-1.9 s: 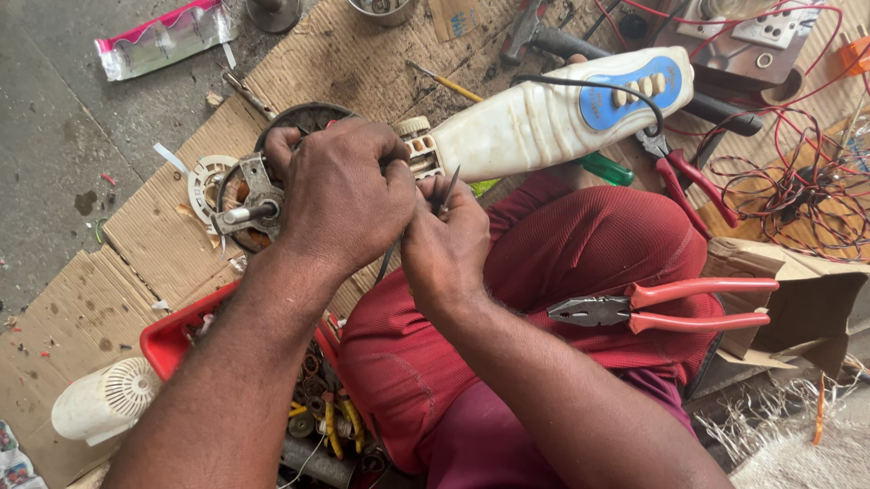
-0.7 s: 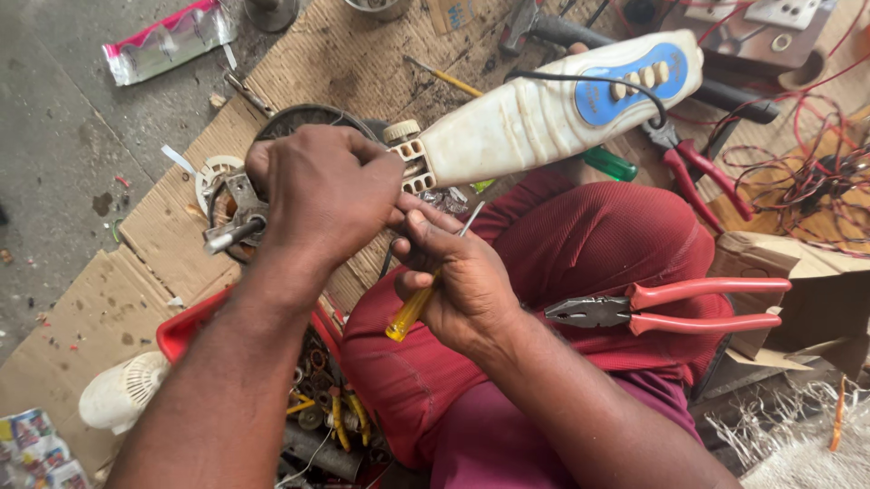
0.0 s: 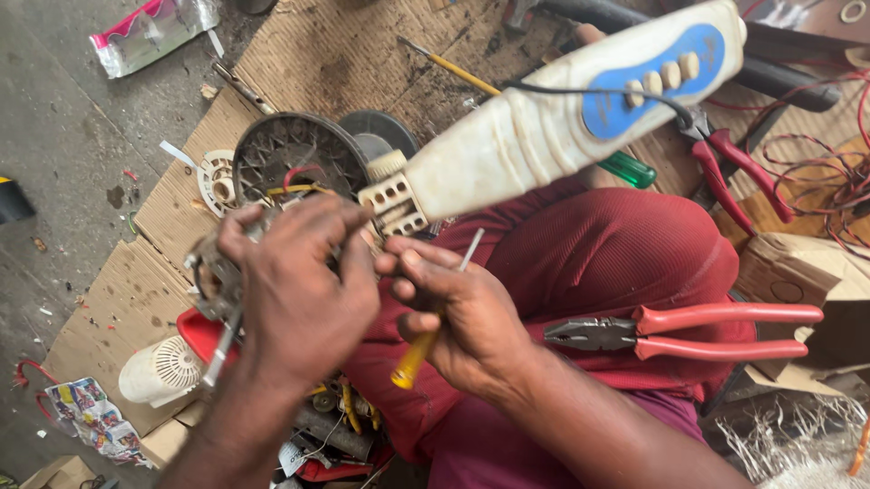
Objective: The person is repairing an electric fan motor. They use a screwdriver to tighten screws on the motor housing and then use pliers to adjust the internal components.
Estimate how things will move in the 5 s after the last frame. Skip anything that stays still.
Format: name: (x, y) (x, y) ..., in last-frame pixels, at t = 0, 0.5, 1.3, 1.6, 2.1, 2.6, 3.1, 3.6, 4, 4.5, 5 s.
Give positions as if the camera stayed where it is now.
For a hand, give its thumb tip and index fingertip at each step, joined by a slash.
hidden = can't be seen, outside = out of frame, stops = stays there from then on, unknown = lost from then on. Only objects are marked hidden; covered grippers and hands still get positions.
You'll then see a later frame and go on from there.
white fan body with blue switch panel and exposed motor: (459, 171) (460, 180) (433, 203) (444, 210) (447, 237) (428, 201) (418, 193) (429, 190) (428, 189) (429, 188) (433, 184)
screwdriver with translucent yellow handle: (434, 321) (448, 321) (487, 235) (502, 201) (498, 194) (480, 208) (443, 260) (409, 309) (405, 312) (404, 303) (408, 295)
left hand: (358, 239)/(368, 225) (366, 267)/(381, 242) (341, 262)/(362, 252) (369, 286)/(362, 244) (353, 279)/(344, 232) (343, 261)/(342, 237) (334, 253)/(331, 220) (328, 260)/(335, 231) (329, 255)/(334, 235) (328, 255)/(333, 235) (341, 221)/(332, 213)
right hand: (414, 256)/(392, 242) (415, 268)/(399, 264) (377, 285)/(390, 253) (483, 253)/(458, 136) (514, 280)/(481, 188) (465, 228)/(461, 139) (417, 265)/(420, 249) (364, 262)/(365, 253) stops

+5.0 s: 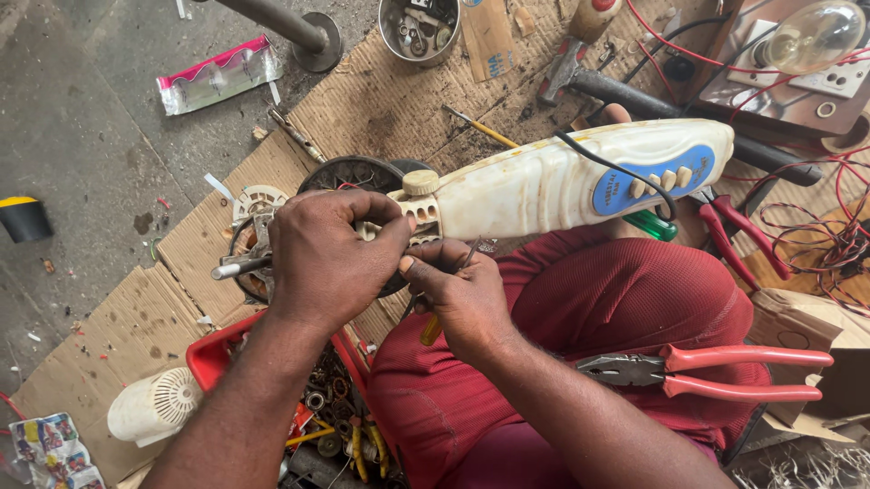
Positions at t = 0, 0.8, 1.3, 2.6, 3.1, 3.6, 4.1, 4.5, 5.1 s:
screwdriver with translucent yellow handle: (444, 302) (448, 300) (447, 300) (450, 297) (444, 301) (439, 298) (440, 308) (429, 311) (444, 316)
left hand: (404, 221)/(395, 215) (395, 219)/(389, 203) (400, 224)/(392, 211) (396, 218)/(390, 208) (396, 221)/(392, 213) (393, 217)/(390, 212) (393, 223)/(389, 218) (393, 221)/(390, 218) (385, 238)/(394, 220)

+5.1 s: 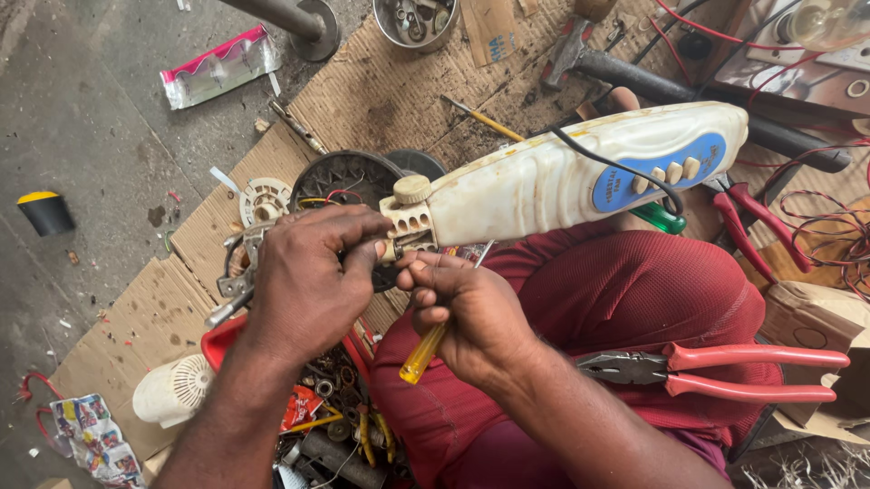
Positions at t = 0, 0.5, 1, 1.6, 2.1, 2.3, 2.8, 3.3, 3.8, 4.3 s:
white fan body with blue switch panel and exposed motor: (476, 201) (466, 199) (486, 199) (463, 229) (454, 233) (453, 236) (446, 239) (453, 233) (465, 233) (453, 234)
screwdriver with translucent yellow handle: (440, 321) (503, 334) (844, 247) (796, 250) (761, 252) stops
small cutting pliers with dark red handles: (744, 215) (744, 215) (744, 215) (746, 239) outside outside (504, 313) (508, 299) (528, 283) (538, 290)
left hand: (378, 243)/(387, 224) (366, 237)/(375, 218) (357, 261)/(360, 200) (344, 226)/(350, 199) (344, 222)/(353, 209) (344, 226)/(352, 212) (337, 226)/(346, 216) (342, 220)/(352, 218) (356, 232)/(358, 211) (396, 265)/(388, 233)
right hand: (420, 265)/(409, 260) (468, 283)/(460, 267) (833, 236)/(855, 219) (734, 233)/(768, 226) (847, 284)/(867, 259) (839, 326)/(835, 271) (582, 327)/(508, 267) (568, 334)/(504, 287) (547, 330)/(537, 284) (634, 321)/(646, 267)

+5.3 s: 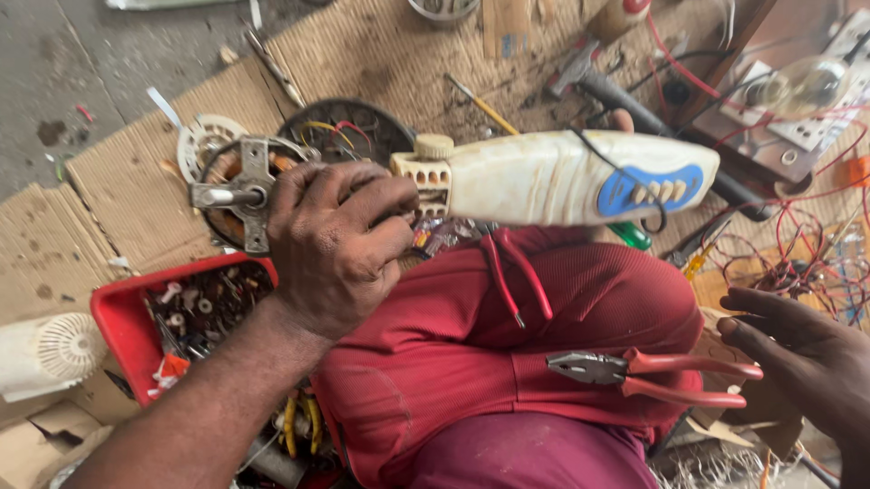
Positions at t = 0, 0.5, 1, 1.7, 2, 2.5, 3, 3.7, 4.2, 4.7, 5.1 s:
white fan body with blue switch panel and exposed motor: (489, 181) (493, 198) (489, 195) (478, 199) (476, 200) (480, 197) (480, 194) (481, 194) (488, 189) stops
large pliers with orange-red handles: (644, 375) (646, 383) (619, 302) (513, 256) (521, 251) (516, 254) (515, 227) (514, 238) (505, 265) (499, 268) (506, 257)
left hand: (399, 224)/(397, 237) (409, 220)/(402, 176) (396, 200)/(404, 189) (390, 191)/(402, 188) (396, 195)/(400, 190) (388, 194)/(397, 188) (389, 197)/(394, 190) (385, 198)/(396, 198) (388, 203)/(400, 199) (385, 204)/(396, 202) (384, 199)/(395, 208)
right hand: (729, 330)/(734, 300) (677, 409)/(679, 355) (646, 375)/(632, 280) (562, 312)/(523, 230) (557, 306)/(524, 226) (543, 306)/(510, 227) (531, 289)/(506, 218) (539, 298)/(506, 231) (538, 316)/(494, 221) (536, 320)/(491, 224) (540, 326)/(505, 239)

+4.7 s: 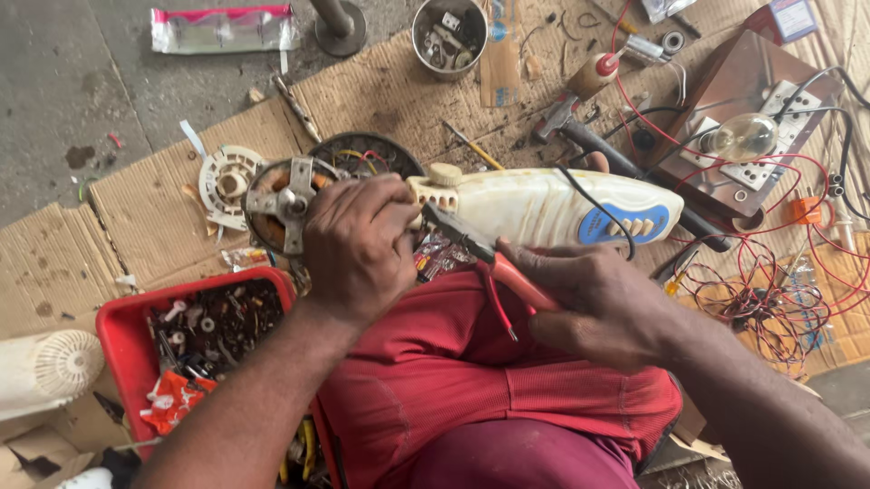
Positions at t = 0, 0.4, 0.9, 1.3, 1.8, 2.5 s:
large pliers with orange-red handles: (506, 268) (510, 261) (512, 263) (584, 300) (609, 427) (609, 427)
left hand: (400, 220)/(412, 218) (399, 216)/(410, 223) (400, 219)/(408, 225) (399, 220)/(416, 218) (402, 228)/(416, 212) (377, 175)/(307, 159)
right hand: (534, 321)/(493, 238) (537, 328)/(504, 253) (544, 337)/(512, 241) (595, 345)/(578, 318) (651, 297)/(672, 237) (537, 268)/(554, 158)

